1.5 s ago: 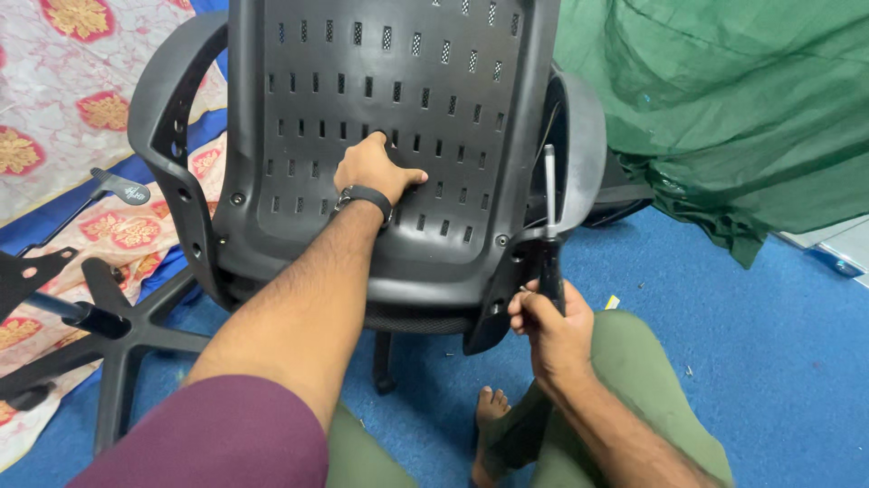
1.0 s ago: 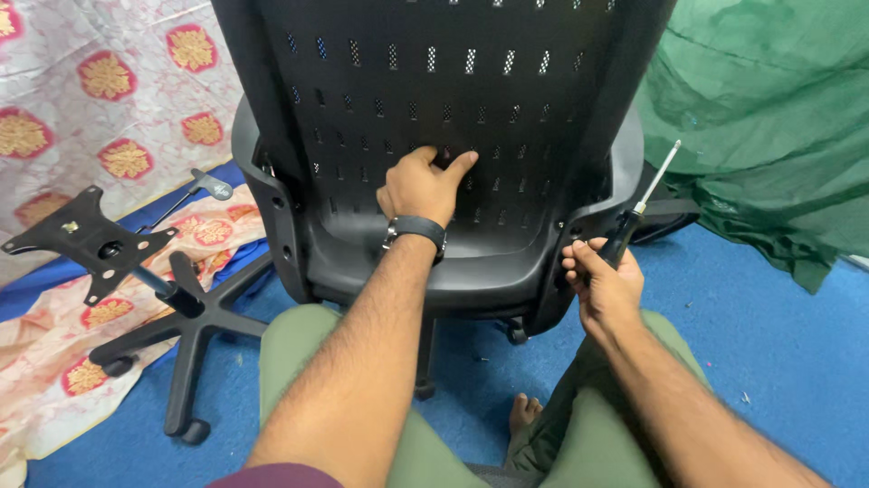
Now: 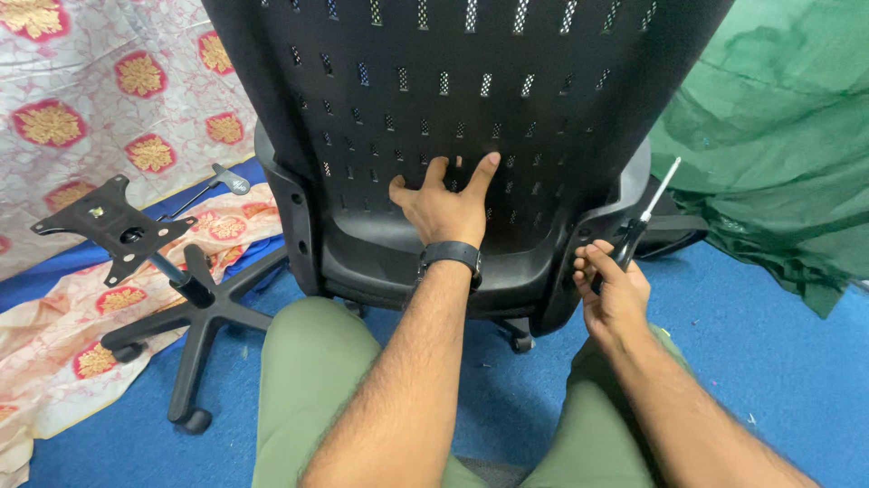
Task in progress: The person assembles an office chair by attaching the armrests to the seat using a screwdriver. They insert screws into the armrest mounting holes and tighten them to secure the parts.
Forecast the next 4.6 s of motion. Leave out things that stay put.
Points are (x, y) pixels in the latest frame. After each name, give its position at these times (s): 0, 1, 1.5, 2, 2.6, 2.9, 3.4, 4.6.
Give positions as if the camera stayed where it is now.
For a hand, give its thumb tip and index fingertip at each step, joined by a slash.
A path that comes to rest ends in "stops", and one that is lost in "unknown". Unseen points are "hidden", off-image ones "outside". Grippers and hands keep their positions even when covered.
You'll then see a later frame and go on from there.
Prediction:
black-handled screwdriver: (639, 225) (642, 229) (653, 236) (651, 239) (656, 232) (655, 230) (653, 225) (636, 214)
left hand: (496, 160)/(449, 164) (503, 154)/(446, 155) (504, 166)/(457, 158) (502, 168)/(461, 167) (499, 162)/(452, 158) (505, 160)/(452, 158) (514, 161)/(453, 169) (518, 147)/(463, 167)

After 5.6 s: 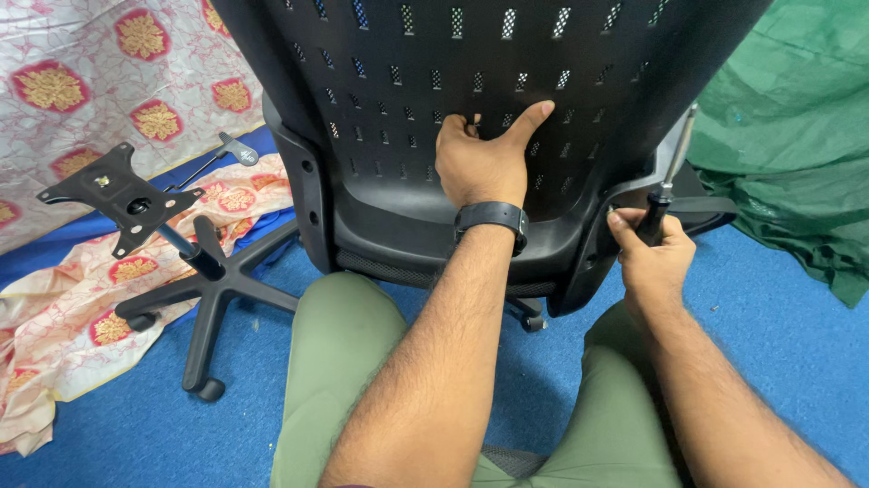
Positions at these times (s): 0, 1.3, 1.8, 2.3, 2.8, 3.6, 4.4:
black office chair with perforated backrest: (462, 129) (453, 132) (456, 133) (451, 135) (451, 133) (456, 119) (456, 109)
black-handled screwdriver: (663, 194) (670, 197) (681, 193) (669, 191) (674, 191) (664, 231) (641, 255)
small metal screw: (611, 209) hidden hidden hidden hidden (618, 190) (618, 190)
left hand: (549, 106)/(490, 131) (547, 118)/(512, 156) (552, 118)/(520, 154) (555, 123)/(523, 157) (556, 125)/(525, 157) (538, 125)/(509, 156) (532, 111)/(494, 154)
right hand: (613, 216)/(622, 216) (629, 201)/(645, 203) (646, 196)/(656, 200) (635, 194)/(645, 198) (639, 195)/(650, 198) (656, 249)/(678, 239) (645, 276)/(654, 267)

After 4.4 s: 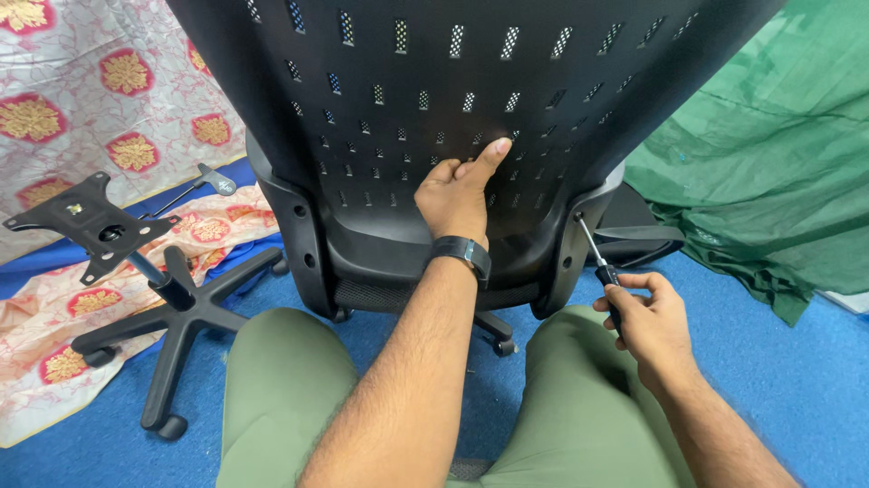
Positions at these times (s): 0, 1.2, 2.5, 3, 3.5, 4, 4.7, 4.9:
left hand: (503, 144)/(472, 181) (489, 134)/(477, 158) (499, 137)/(473, 185) (497, 137)/(478, 180) stops
right hand: (609, 289)/(616, 282) (603, 280)/(598, 291) (607, 255)/(584, 267) (603, 255)/(581, 265) (592, 271)/(591, 292) (604, 262)/(575, 276) (609, 251)/(579, 259) (584, 260)/(581, 282)

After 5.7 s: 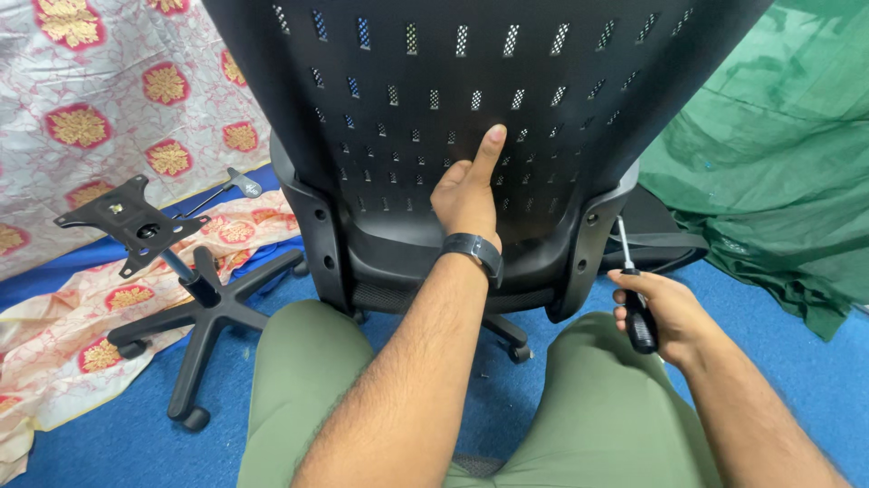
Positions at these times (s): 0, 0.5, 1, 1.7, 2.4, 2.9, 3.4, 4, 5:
black office chair with perforated backrest: (455, 142) (452, 139) (460, 148) (458, 150) (451, 156) stops
black-handled screwdriver: (631, 278) (651, 237) (622, 255) (637, 208) (640, 197) (640, 194) (651, 193) (651, 190) (641, 304)
left hand: (499, 130)/(485, 178) (489, 143)/(493, 163) (490, 158)/(487, 170) (467, 184)/(455, 166) (392, 260)/(389, 282) (350, 240)/(378, 261) (363, 242)/(384, 265) (380, 238)/(396, 250) (343, 247)/(373, 251)
right hand: (615, 278)/(616, 283) (617, 250)/(630, 236) (591, 244)/(603, 236) (599, 207)/(631, 173) (595, 194)/(621, 176) (592, 195)/(617, 183) (599, 192)/(626, 187) (600, 190)/(625, 184) (630, 295)/(619, 286)

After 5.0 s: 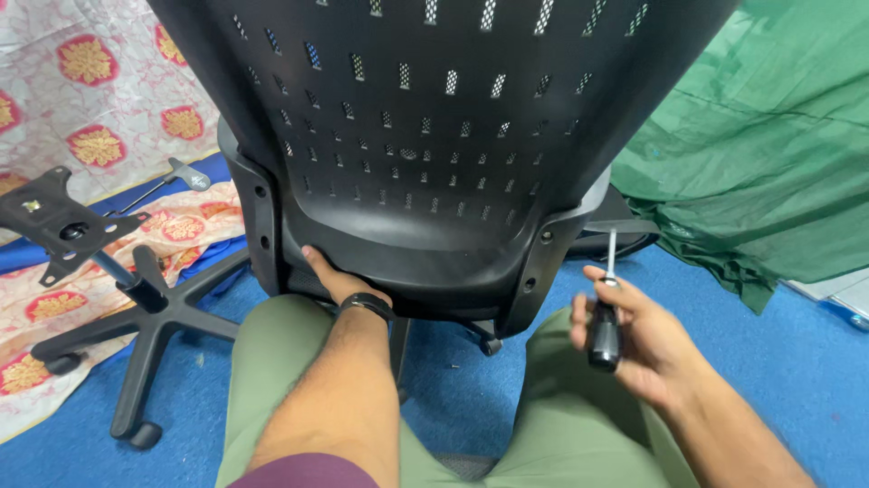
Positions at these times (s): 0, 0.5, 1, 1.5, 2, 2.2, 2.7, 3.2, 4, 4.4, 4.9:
black office chair with perforated backrest: (410, 152) (408, 150) (390, 148) (364, 147) (366, 142) (372, 141) (370, 141) (373, 146) stops
black-handled screwdriver: (607, 296) (575, 295) (577, 280) (563, 252) (560, 241) (559, 238) (557, 234) (560, 234) (561, 232) (562, 225) (561, 225)
small metal screw: (547, 236) (547, 236) (547, 236) (547, 236) (547, 236) (547, 236) (547, 236) (547, 236) (564, 182) (556, 185) (553, 184)
left hand: (301, 246)/(335, 248) (297, 257)/(330, 252) (286, 271)/(312, 261) (283, 277)/(306, 274) (293, 280)/(315, 269) (309, 273)/(328, 260) (347, 258)/(345, 255) (319, 263)/(335, 259) (322, 262)/(339, 255) (339, 262)/(348, 256) (358, 266)/(359, 262)
right hand: (597, 288)/(586, 278) (572, 317)/(564, 298) (578, 307)/(578, 280) (566, 275)/(564, 252) (561, 264)/(558, 243) (562, 260)/(557, 240) (564, 254)/(560, 232) (564, 257)/(561, 236) (562, 258)/(563, 235) (567, 246)/(582, 231) (570, 232)/(569, 238)

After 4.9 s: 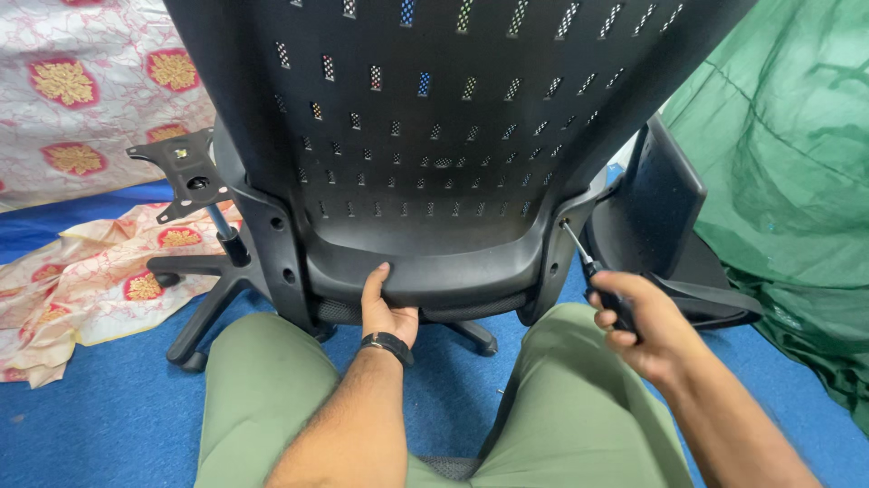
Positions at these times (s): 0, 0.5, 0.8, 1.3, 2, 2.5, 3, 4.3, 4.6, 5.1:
right hand: (603, 281)/(602, 287) (592, 289)/(601, 280) (607, 280)/(598, 280) (592, 291)/(605, 281) (584, 290)/(599, 275) (599, 267)/(596, 274) (593, 284)/(599, 270) (601, 273)/(591, 274) (597, 279)/(603, 274) (598, 286)/(597, 276)

